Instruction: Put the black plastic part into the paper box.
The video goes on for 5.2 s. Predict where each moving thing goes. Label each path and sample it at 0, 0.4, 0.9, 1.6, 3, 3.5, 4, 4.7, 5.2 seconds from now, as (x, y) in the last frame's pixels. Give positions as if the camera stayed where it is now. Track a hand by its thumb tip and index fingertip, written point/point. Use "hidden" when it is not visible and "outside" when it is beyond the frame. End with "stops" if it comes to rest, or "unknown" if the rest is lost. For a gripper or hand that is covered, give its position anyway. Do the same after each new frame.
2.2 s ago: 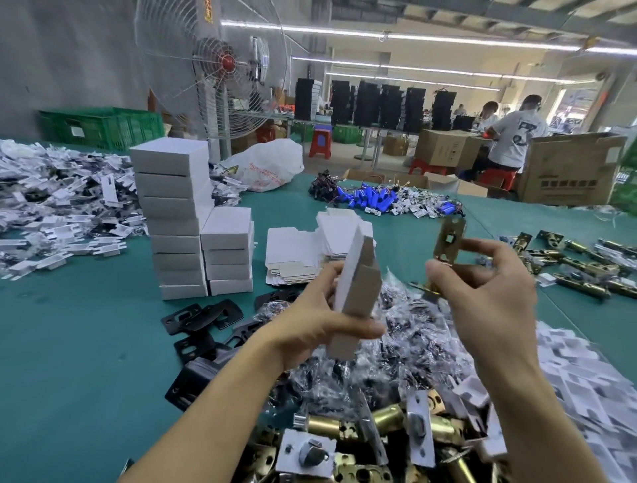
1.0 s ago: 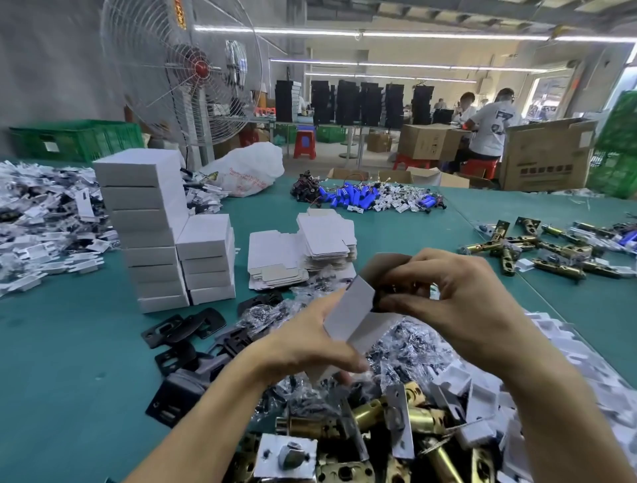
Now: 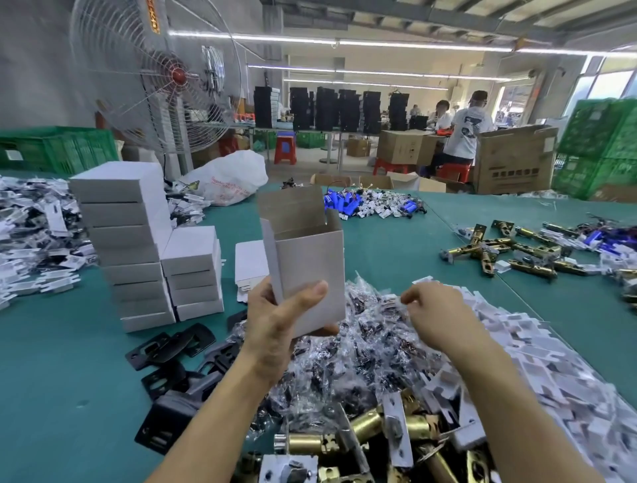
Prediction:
white paper box: (307, 271) (290, 255) (295, 259) (307, 260) hidden hidden (304, 273) (301, 272) (307, 278)
small white plastic part: hidden hidden (451, 298) (320, 224) hidden hidden hidden hidden hidden
black plastic plate: hidden hidden hidden hidden hidden hidden (363, 273) (380, 350) (362, 286)
left hand: (324, 296)/(321, 271) (324, 284)/(310, 259) (327, 288)/(318, 271) (325, 284)/(314, 292) unknown
right hand: (416, 305)/(400, 303) (471, 309)/(466, 310) (459, 294)/(454, 292) (334, 212)/(328, 200) (199, 348)/(200, 343) (162, 374)/(171, 345) (344, 269)/(355, 252) (354, 372)/(369, 369) (371, 283)/(359, 283)

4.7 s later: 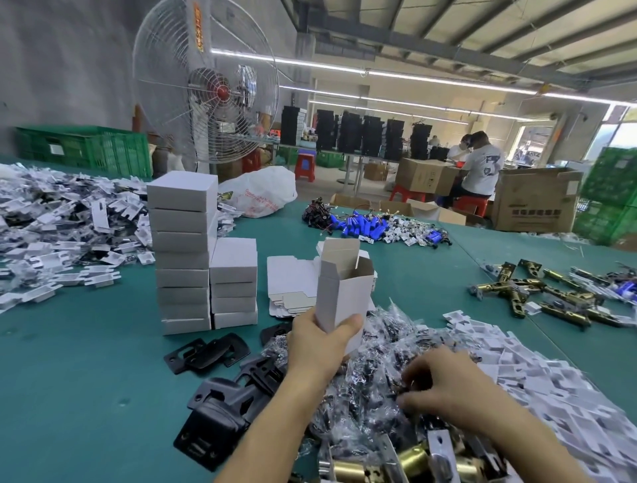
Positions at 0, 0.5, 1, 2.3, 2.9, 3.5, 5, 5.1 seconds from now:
white paper box: (344, 294) (350, 301) (383, 306) (383, 316) (347, 288) (354, 301) (374, 323) (375, 322)
black plastic plate: (420, 382) (410, 315) (396, 266) hidden hidden hidden hidden hidden
left hand: (360, 315)/(345, 307) (366, 330)/(345, 310) (397, 346)/(388, 319) (405, 349)/(394, 320) (367, 308)/(352, 299) (377, 320)/(355, 304) (398, 343)/(380, 317) (393, 338)/(378, 313)
right hand: (393, 402)/(407, 400) (418, 313)/(408, 312) (401, 262)/(401, 254) (384, 278)/(376, 274) (375, 373)/(374, 339) (431, 274)/(440, 274) (377, 323)/(361, 299) (398, 306)/(396, 268)

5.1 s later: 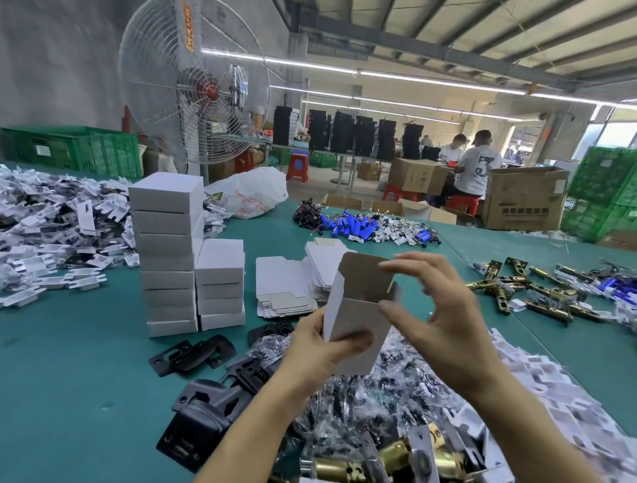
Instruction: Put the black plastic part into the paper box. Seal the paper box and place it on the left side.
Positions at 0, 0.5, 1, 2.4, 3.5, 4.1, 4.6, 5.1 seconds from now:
white paper box: (358, 321) (369, 357) (371, 361) (373, 365) (369, 369) (361, 307) (288, 268) (231, 252)
left hand: (375, 336)/(362, 312) (381, 342)/(351, 294) (372, 323)/(367, 329) (367, 324)/(371, 313) (373, 333)/(375, 326) (342, 291)/(336, 291) (276, 276)/(267, 276) (239, 250)/(210, 275)
right hand: (379, 305)/(377, 268) (381, 341)/(373, 327) (391, 336)/(379, 328) (397, 346)/(390, 327) (386, 355)/(377, 329) (390, 310)/(395, 285) (372, 324)/(381, 287) (368, 337)/(358, 316)

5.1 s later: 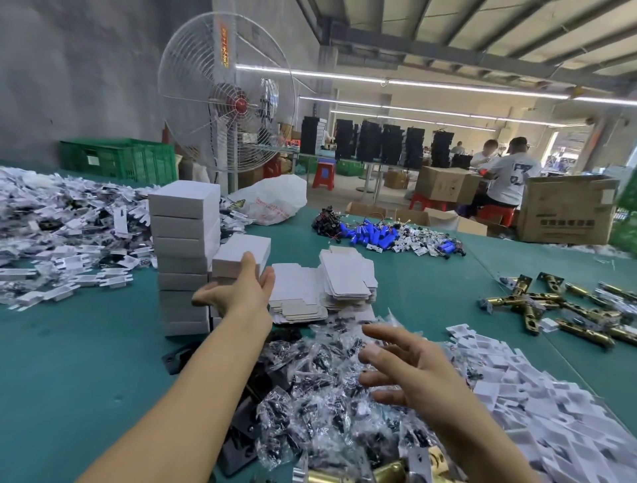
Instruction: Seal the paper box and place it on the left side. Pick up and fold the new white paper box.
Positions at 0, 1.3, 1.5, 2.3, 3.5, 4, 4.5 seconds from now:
white paper box: (296, 285) (296, 285) (296, 285) (296, 283) (358, 309) (342, 312) (327, 307)
left hand: (250, 255)/(221, 278) (243, 253)/(259, 258) (299, 275)/(300, 291) (290, 304)/(299, 293) (355, 292)/(329, 307) (352, 278)/(326, 292) (361, 285)/(303, 276)
right hand: (367, 348)/(361, 327) (368, 355)/(362, 338) (371, 355)/(366, 340) (368, 367)/(364, 358) (402, 335)/(390, 332) (377, 348)/(362, 293) (375, 362)/(351, 303)

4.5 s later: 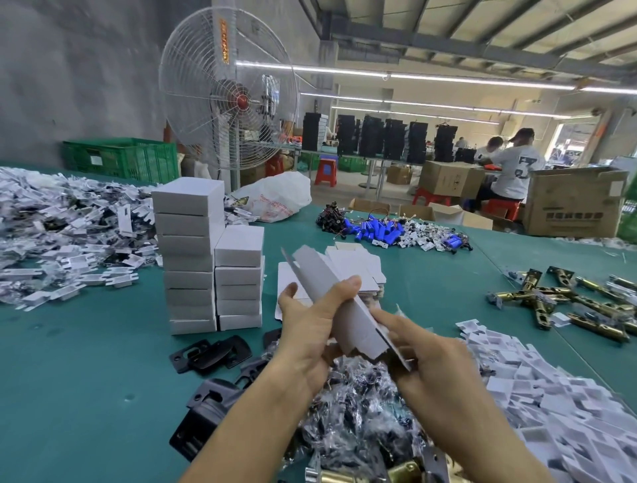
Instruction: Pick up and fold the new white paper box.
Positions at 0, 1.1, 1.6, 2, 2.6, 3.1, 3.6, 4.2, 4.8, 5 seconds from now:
white paper box: (340, 304) (376, 373) (375, 368) (365, 370) (358, 380) (363, 372) (365, 373) (378, 361) (365, 354) (364, 353)
left hand: (372, 281)/(310, 272) (383, 305)/(380, 285) (398, 315)/(370, 305) (373, 293)/(353, 324) (380, 305)/(359, 305) (425, 374)/(368, 300) (412, 400)/(372, 314) (405, 395)/(385, 315) (401, 366)/(382, 298) (405, 361)/(382, 294)
right hand: (386, 360)/(362, 300) (421, 321)/(395, 290) (411, 321)/(386, 316) (395, 328)/(383, 316) (399, 341)/(398, 315) (397, 330)/(398, 316) (397, 337)/(397, 320) (397, 328)/(401, 320) (394, 336)/(384, 303) (400, 340)/(397, 315)

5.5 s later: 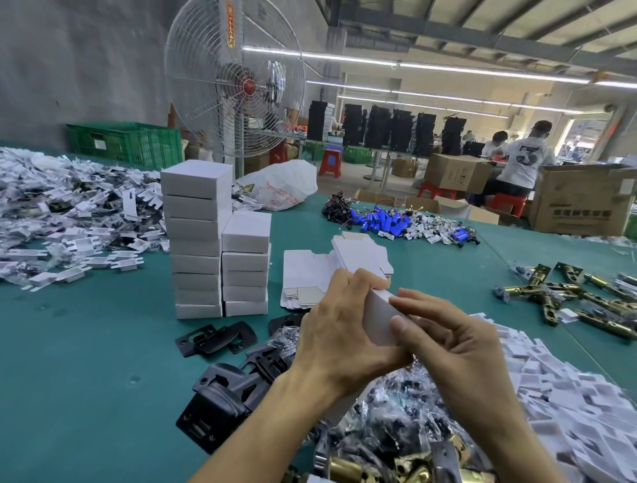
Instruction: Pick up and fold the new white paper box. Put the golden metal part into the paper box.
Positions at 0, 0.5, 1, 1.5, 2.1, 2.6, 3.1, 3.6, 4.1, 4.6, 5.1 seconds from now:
white paper box: (373, 341) (403, 294) (353, 272) (364, 260) (349, 252) (337, 252) (357, 308) (379, 351) (395, 346) (407, 346) (371, 309)
golden metal latch: hidden hidden hidden hidden (340, 462) (352, 389) (438, 320) (455, 305) (482, 324) hidden hidden
left hand: (419, 343)/(388, 287) (414, 306)/(368, 274) (351, 249)/(395, 286) (403, 312)/(352, 267) (370, 291)/(323, 235) (373, 283)/(315, 242) (378, 330)/(392, 304) (405, 403)/(416, 309) (412, 407)/(414, 313) (419, 409)/(421, 321) (402, 366)/(393, 300)
right hand: (398, 328)/(389, 300) (440, 303)/(460, 261) (368, 345)/(366, 313) (370, 348)/(361, 335) (322, 464)/(308, 433) (343, 363)/(349, 384) (433, 298)/(420, 307) (475, 315)/(469, 310) (477, 335)/(476, 312) (420, 331)/(434, 310) (478, 293)/(472, 288)

